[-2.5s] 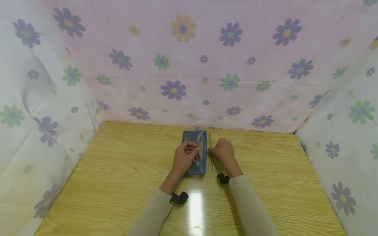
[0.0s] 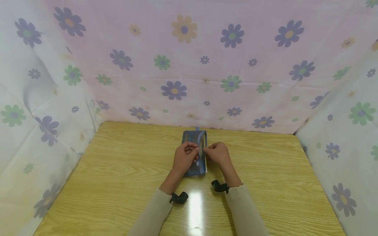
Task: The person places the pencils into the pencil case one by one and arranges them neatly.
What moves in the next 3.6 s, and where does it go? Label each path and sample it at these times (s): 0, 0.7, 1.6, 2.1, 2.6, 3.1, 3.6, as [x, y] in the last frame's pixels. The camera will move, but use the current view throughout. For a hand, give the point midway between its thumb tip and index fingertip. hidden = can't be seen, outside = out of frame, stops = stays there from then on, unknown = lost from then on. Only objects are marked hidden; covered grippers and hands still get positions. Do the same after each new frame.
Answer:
left hand: [195, 148] [195, 148] [195, 148] [196, 149] [198, 149] [202, 151] [204, 153]
right hand: [202, 153] [199, 151] [204, 150] [208, 149] [213, 148] [218, 149] [220, 150]

